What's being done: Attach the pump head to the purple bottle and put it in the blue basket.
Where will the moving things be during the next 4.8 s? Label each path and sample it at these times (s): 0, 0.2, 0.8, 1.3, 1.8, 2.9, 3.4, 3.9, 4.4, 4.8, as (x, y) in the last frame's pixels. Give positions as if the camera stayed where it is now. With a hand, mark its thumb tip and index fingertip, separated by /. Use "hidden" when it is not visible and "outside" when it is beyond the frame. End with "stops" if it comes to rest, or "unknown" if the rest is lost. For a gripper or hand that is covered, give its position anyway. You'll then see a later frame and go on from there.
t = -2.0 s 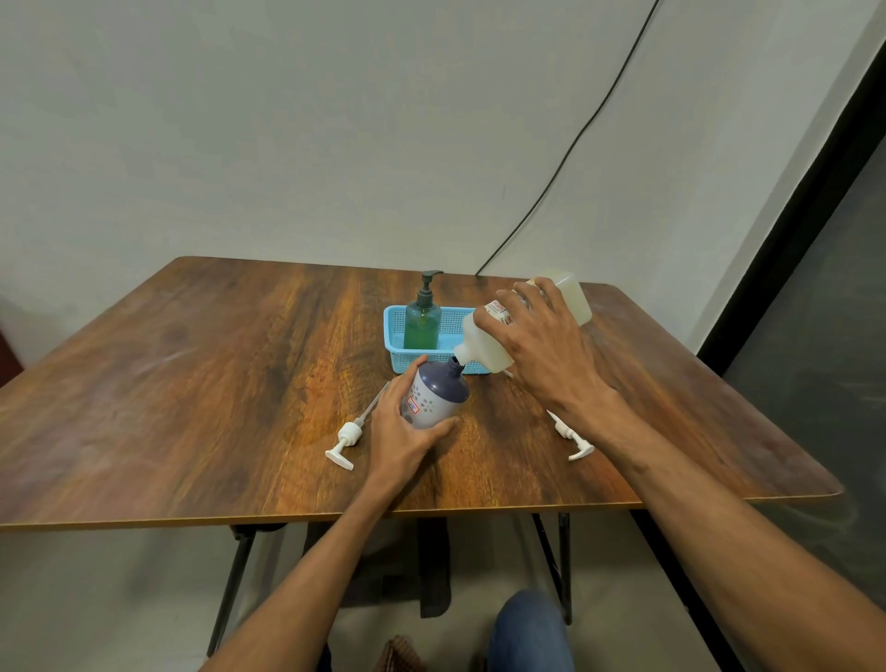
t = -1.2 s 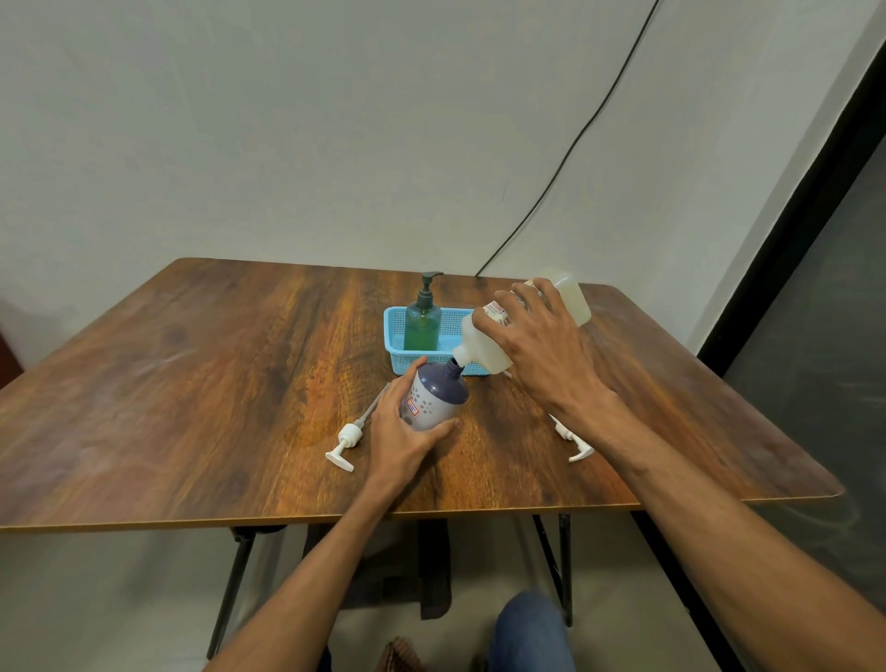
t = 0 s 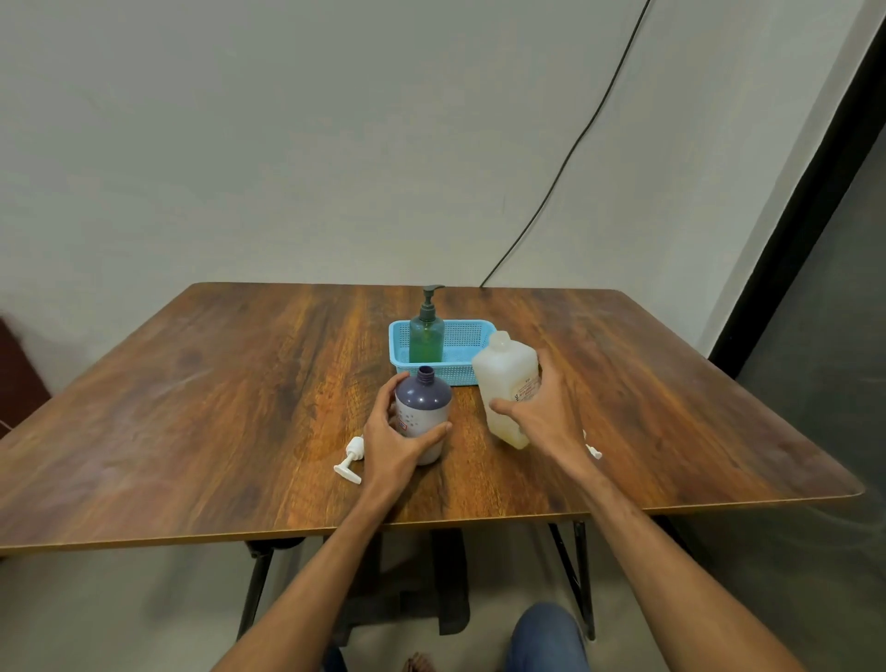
white pump head: (356, 449) (356, 449) (356, 449) (356, 449) (360, 443) (401, 333) (408, 324) (436, 371) (440, 376) (442, 378)
left hand: (449, 426)/(407, 376) (451, 428)/(406, 378) (432, 441)/(386, 382) (383, 460)/(358, 428) (365, 439)/(349, 422) (401, 310)/(391, 295) (411, 307)/(396, 291) (438, 363)/(427, 360) (427, 377)/(424, 358) (413, 375)/(411, 363)
right hand: (487, 405)/(518, 360) (484, 411)/(523, 375) (491, 426)/(541, 408) (397, 450)/(452, 396) (394, 435)/(435, 386) stops

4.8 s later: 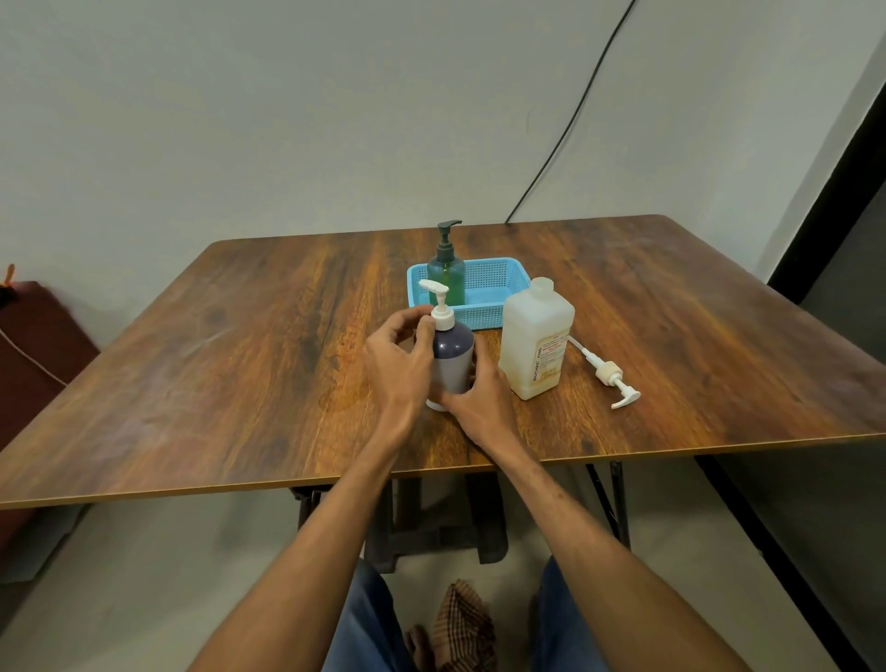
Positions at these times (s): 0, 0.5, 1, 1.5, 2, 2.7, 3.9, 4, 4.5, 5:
purple bottle: (448, 362) (449, 361) (448, 362) (448, 363) (449, 361) (447, 363) (493, 264) (495, 266) (504, 279) (502, 282)
white pump head: (443, 314) (443, 313) (443, 311) (443, 311) (443, 311) (441, 311) (491, 209) (492, 213) (504, 236) (502, 242)
left hand: (429, 319)/(427, 307) (449, 322)/(435, 304) (445, 320)/(434, 304) (447, 321)/(437, 304) (446, 323)/(434, 303) (451, 327)/(443, 308) (519, 254)/(485, 218) (521, 255)/(489, 220) (527, 276)/(497, 239) (524, 282)/(489, 240)
right hand: (419, 386)/(461, 331) (419, 385)/(458, 332) (419, 382)/(460, 330) (420, 381)/(459, 329) (420, 381)/(459, 329) (420, 384)/(455, 330) (430, 405)/(453, 352) stops

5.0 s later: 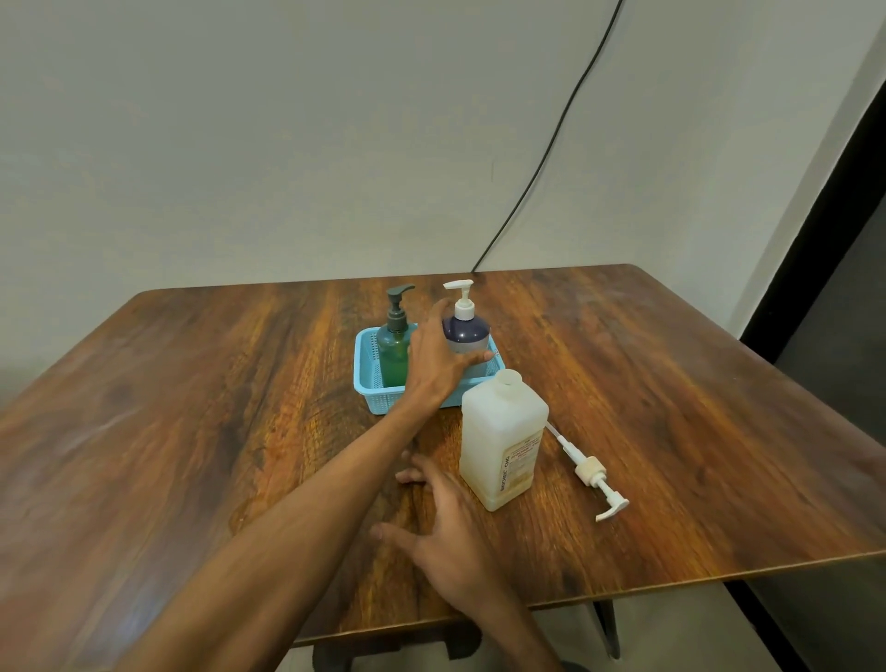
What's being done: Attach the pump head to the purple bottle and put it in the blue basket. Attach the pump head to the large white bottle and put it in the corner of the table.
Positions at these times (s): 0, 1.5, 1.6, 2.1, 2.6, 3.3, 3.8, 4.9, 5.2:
purple bottle: (467, 349) (449, 302) stops
white pump head: (465, 308) (449, 267) stops
white pump head with beige collar: (590, 471) (590, 471) (590, 471) (590, 471) (590, 471) (587, 462) (620, 410) (555, 323) (508, 345)
blue plastic basket: (428, 373) (428, 357) (427, 348) (423, 323) stops
left hand: (491, 356)/(450, 306) (358, 349)/(363, 348) (358, 338)/(364, 337) (363, 312)/(365, 317) (369, 321)/(353, 297) (537, 464)/(481, 373) (531, 449)/(479, 385) stops
right hand: (374, 525)/(400, 454) (488, 359)/(487, 347) (485, 350)/(482, 338) (476, 322)/(475, 314) (495, 314)/(496, 297) (555, 462)/(578, 435) (609, 424)/(631, 404) (561, 342)/(556, 306) (515, 361)/(514, 335)

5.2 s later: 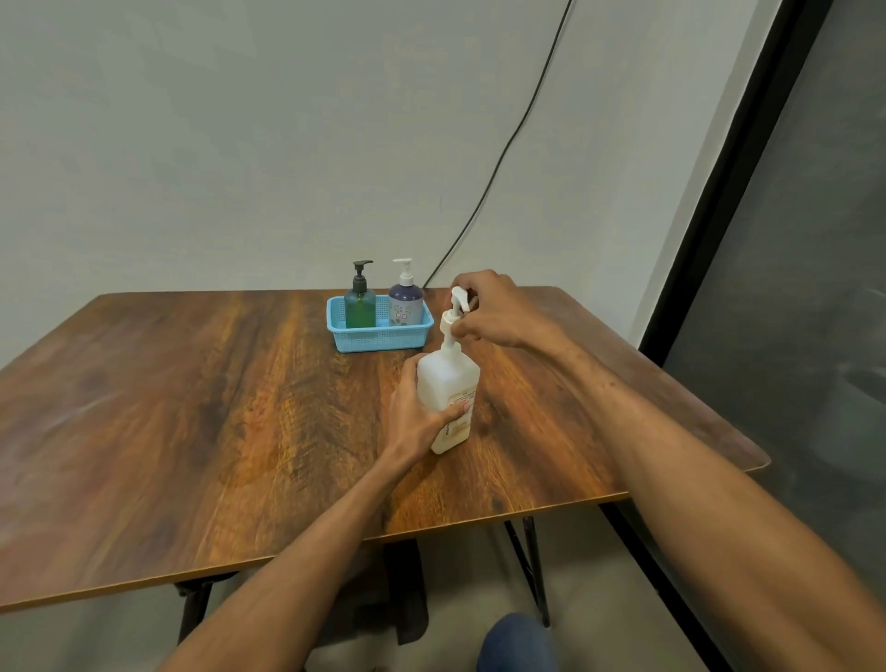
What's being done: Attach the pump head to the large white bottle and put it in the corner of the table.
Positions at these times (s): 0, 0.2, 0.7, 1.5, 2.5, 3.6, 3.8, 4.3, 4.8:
large white bottle: (448, 398) (448, 398) (448, 398) (447, 400) (446, 400) (446, 399) (446, 399) (446, 398) (445, 364)
white pump head with beige collar: (451, 321) (450, 337) (451, 340) (451, 342) (451, 342) (449, 342) (451, 343) (449, 346) (450, 315)
left hand: (467, 404)/(430, 358) (466, 405)/(431, 359) (466, 403)/(430, 358) (467, 404)/(430, 358) (468, 405)/(429, 359) (466, 403)/(430, 358) (467, 405)/(431, 360) (462, 409)/(429, 363) (448, 373)/(425, 334)
right hand: (456, 334)/(455, 316) (452, 348)/(451, 331) (438, 353)/(452, 336) (437, 352)/(447, 326) (425, 356)/(453, 333) (435, 352)/(445, 334) (438, 358)/(442, 338) (437, 377)/(463, 333) (452, 381)/(459, 338)

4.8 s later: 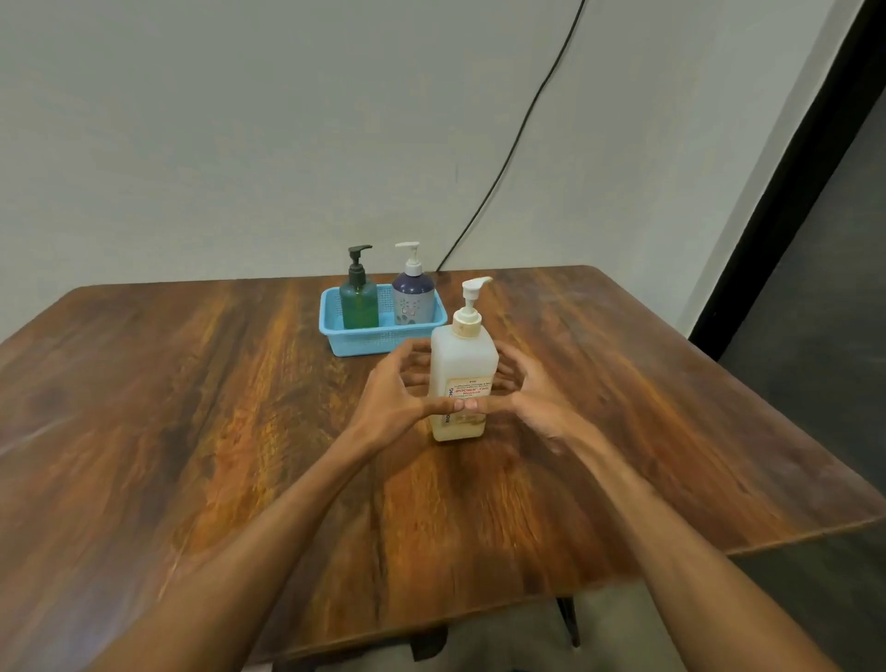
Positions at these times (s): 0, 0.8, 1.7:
large white bottle: (461, 381) (574, 190) (580, 253)
white pump head with beige collar: (467, 321) (576, 155) (580, 236)
left hand: (464, 400)/(434, 345) (577, 206)/(548, 185) (587, 267)/(561, 247)
right hand: (469, 410)/(478, 351) (577, 198)/(579, 164) (578, 257)/(583, 232)

